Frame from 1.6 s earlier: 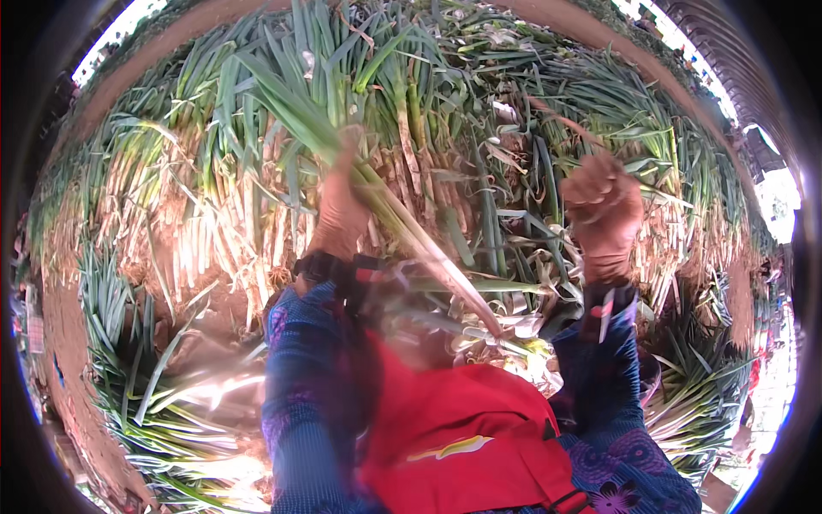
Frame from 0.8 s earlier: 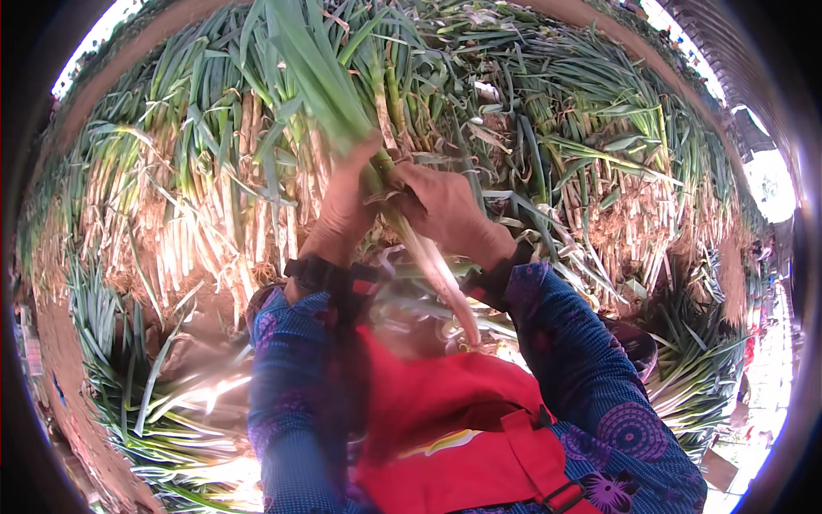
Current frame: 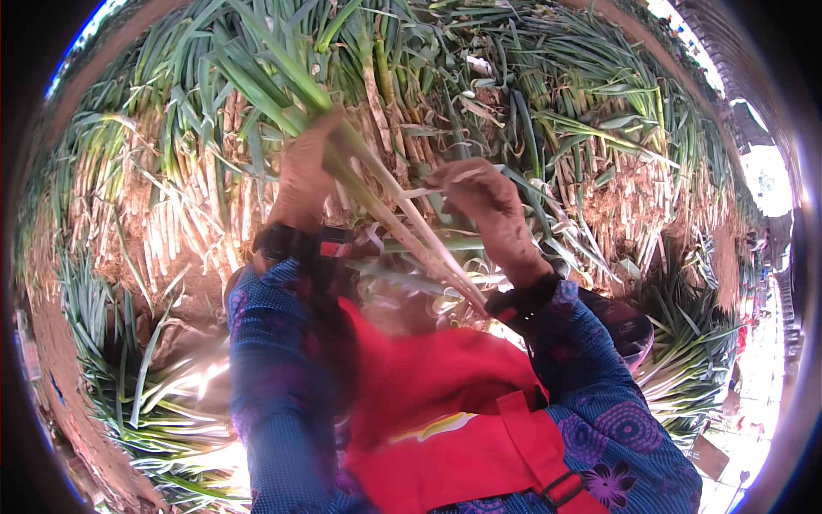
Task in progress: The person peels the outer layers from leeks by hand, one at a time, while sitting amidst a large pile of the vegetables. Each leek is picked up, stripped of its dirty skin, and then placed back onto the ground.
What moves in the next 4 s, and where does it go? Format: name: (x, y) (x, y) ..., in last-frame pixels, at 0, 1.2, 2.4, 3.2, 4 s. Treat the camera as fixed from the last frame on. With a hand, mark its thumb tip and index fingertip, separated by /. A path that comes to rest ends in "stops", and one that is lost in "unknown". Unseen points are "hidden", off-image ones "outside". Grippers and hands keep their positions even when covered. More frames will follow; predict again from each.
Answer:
pair of leeks: (353, 161) (320, 147) (309, 172) (315, 189) (327, 202)
left hand: (336, 108)/(338, 112) (298, 102)/(323, 98) (299, 139)/(314, 122) (313, 153)/(332, 133) (305, 152)/(328, 151)
right hand: (452, 191)/(449, 185) (407, 233)/(403, 221) (328, 182)/(324, 180) (334, 207)/(322, 206) (351, 240)/(345, 224)

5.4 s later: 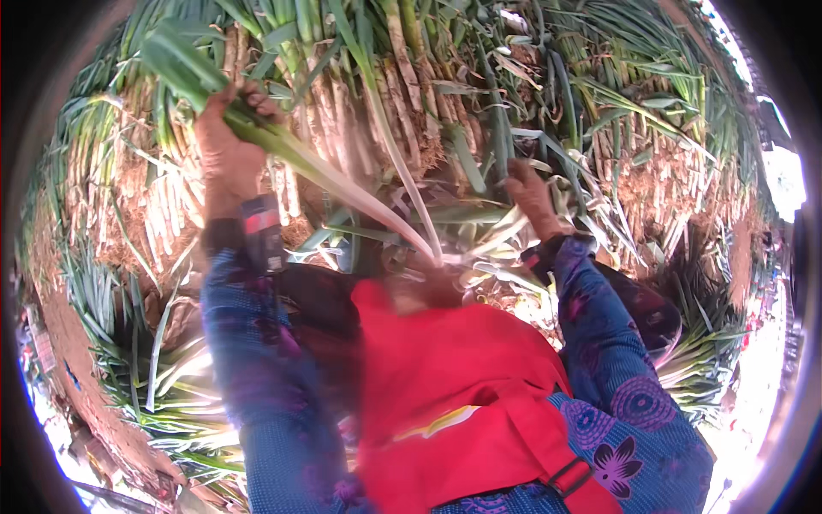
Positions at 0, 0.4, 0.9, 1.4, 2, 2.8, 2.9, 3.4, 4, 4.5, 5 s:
pair of leeks: (302, 157) (296, 147) (330, 103) (359, 75) (367, 86) (374, 113) (388, 108) (377, 108) (326, 101) (321, 150) (322, 170)
outer leek leaf with pale sheath: hidden hidden hidden hidden hidden hidden hidden hidden hidden (459, 125) (587, 183)
left hand: (232, 82)/(246, 88) (228, 79)/(254, 92) (286, 63)/(311, 62) (356, 99)/(358, 81) (359, 102)/(364, 82) (375, 101)/(373, 105) (384, 101)/(381, 104) (371, 84)/(380, 79) (287, 61)/(318, 56) (242, 92)/(266, 88) (243, 113)/(255, 115)
right hand: (505, 179)/(506, 161) (370, 203)/(372, 187) (394, 179)/(385, 178) (403, 165)/(396, 167) (411, 159)/(396, 165) (406, 154)/(391, 157) (407, 161)/(397, 157) (398, 187)/(384, 200) (412, 184)/(401, 186) (506, 187)/(491, 185) (650, 260)/(645, 257)

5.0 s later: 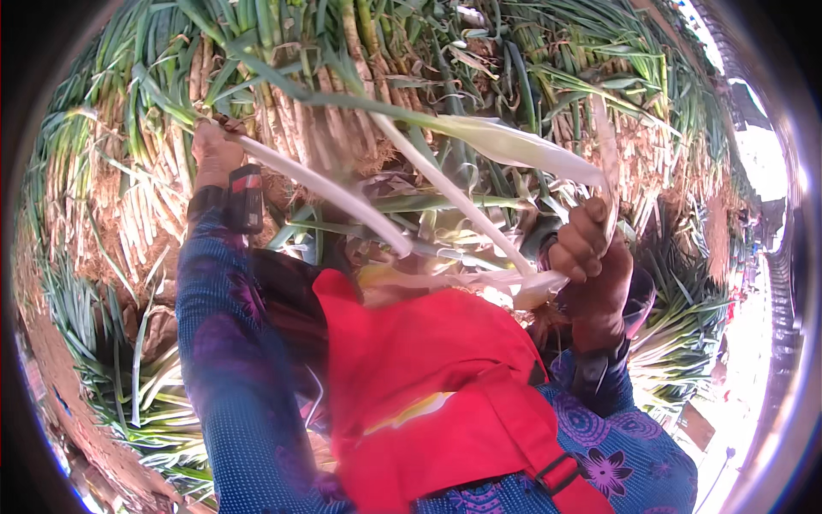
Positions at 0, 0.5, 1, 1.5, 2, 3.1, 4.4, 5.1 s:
pair of leeks: (276, 161) (405, 179) (442, 174) (420, 162) (426, 148) (98, 446) hidden hidden
outer leek leaf with pale sheath: (527, 148) (512, 161) (550, 198) (630, 188) hidden hidden hidden hidden
left hand: (206, 118)/(217, 120) (380, 145)/(387, 155) (413, 123)/(415, 133) (401, 113)/(404, 122) (418, 129)/(444, 131) unknown
right hand: (601, 215)/(594, 212) (580, 201)/(567, 204) (628, 260)/(616, 270) (663, 226)/(666, 210) (510, 278)/(501, 266) (459, 206)/(459, 212) (396, 209)/(394, 209) (368, 85)/(373, 76)

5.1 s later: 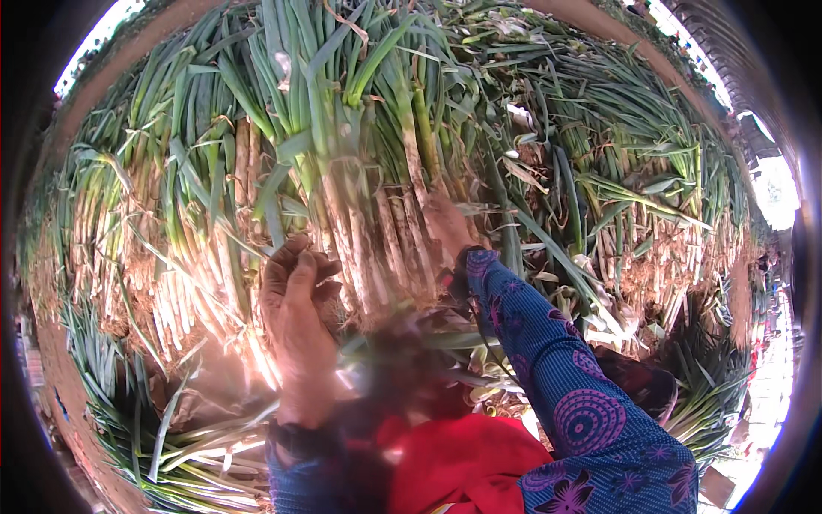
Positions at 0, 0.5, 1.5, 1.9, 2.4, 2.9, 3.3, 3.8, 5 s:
thick leek: (410, 141) (385, 157) (496, 285) (503, 300) (510, 314) (546, 287) (527, 295) (519, 280) (506, 305)
left hand: (300, 257)/(301, 242) (313, 247)/(315, 233) (490, 267)/(482, 260) (505, 274)/(493, 255) (501, 295)/(489, 267) (419, 288)/(420, 274) (520, 273)/(513, 283) (543, 251)/(531, 236) (528, 306)/(522, 285)
right hand: (424, 209)/(427, 195) (396, 194)/(387, 187) (537, 420)/(525, 395) (533, 414)/(531, 384) (529, 382)/(510, 377) (547, 358)/(532, 353) (559, 418)/(551, 398) (541, 388)/(536, 366) (531, 314)/(522, 303)

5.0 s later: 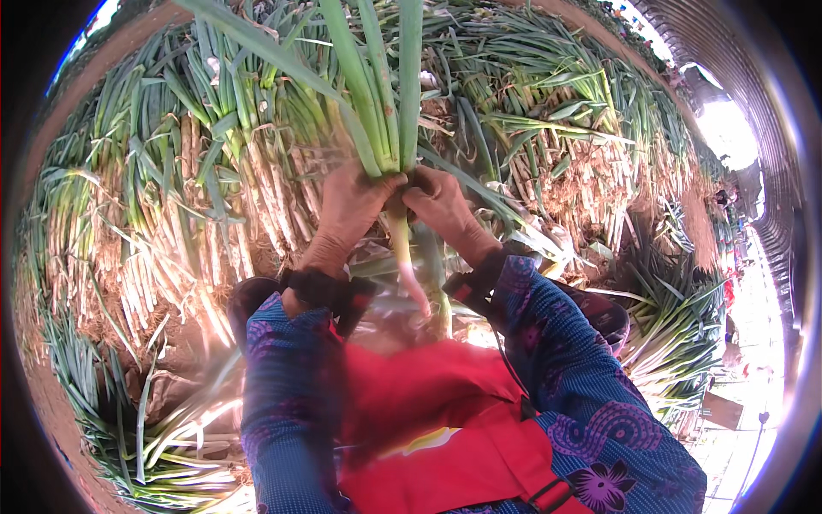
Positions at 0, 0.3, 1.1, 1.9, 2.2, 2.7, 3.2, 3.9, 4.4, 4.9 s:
thick leek: (394, 199) (401, 209) (390, 206) (410, 198) (371, 170) (287, 159) (227, 214) (231, 203) (230, 224) (228, 246)
left hand: (396, 179)/(392, 168) (393, 184)/(393, 175) (385, 177)/(391, 155) (401, 151)/(424, 151) (346, 113)/(384, 117) (218, 115)/(254, 95) (123, 195)/(140, 168) (163, 159)/(190, 143) (161, 167)/(185, 154) (117, 215)/(133, 194)
right hand: (407, 191)/(401, 188) (417, 189)/(405, 189) (408, 220)/(399, 216) (397, 269)/(388, 271) (390, 280)/(378, 279) (387, 332)/(385, 321) (522, 283)/(529, 277) (351, 287)/(347, 275) (357, 302)/(356, 296) (475, 230)/(476, 238)

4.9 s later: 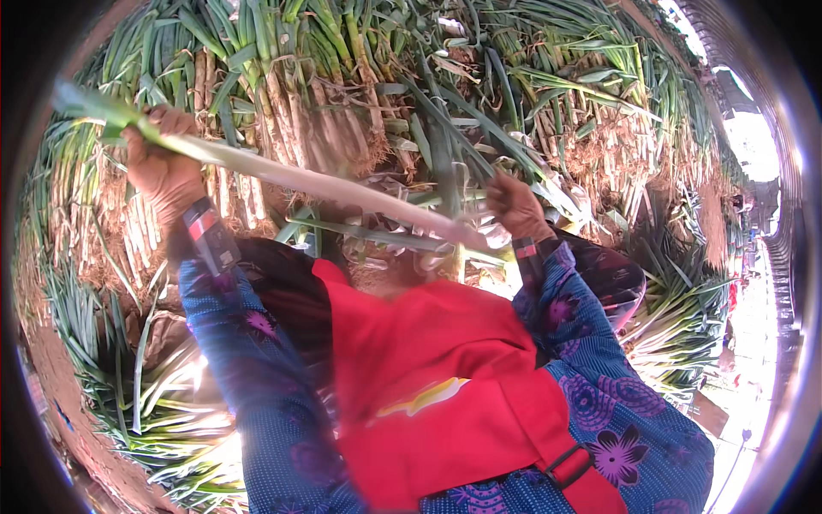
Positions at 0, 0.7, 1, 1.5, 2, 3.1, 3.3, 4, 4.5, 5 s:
thick leek: (244, 162) (262, 131) (267, 134) (263, 143) (262, 150) (274, 157) (271, 156) (280, 159) (301, 128) (314, 151)
left hand: (126, 131)/(146, 110) (194, 75)/(228, 61) (197, 76)/(231, 61) (182, 86)/(214, 67) (175, 94)/(193, 86) (186, 100)/(198, 103) (174, 108)/(190, 111) (216, 116)/(227, 120) (230, 94)/(246, 96) (232, 92)/(245, 92)
right hand: (502, 173)/(503, 181) (360, 201)/(358, 192) (366, 199)/(359, 192) (431, 164)/(422, 167) (469, 223)/(467, 213) (417, 213)/(408, 216) (451, 229)/(438, 234) (530, 273)/(520, 259) (531, 232)/(533, 192) (515, 291)/(506, 268)

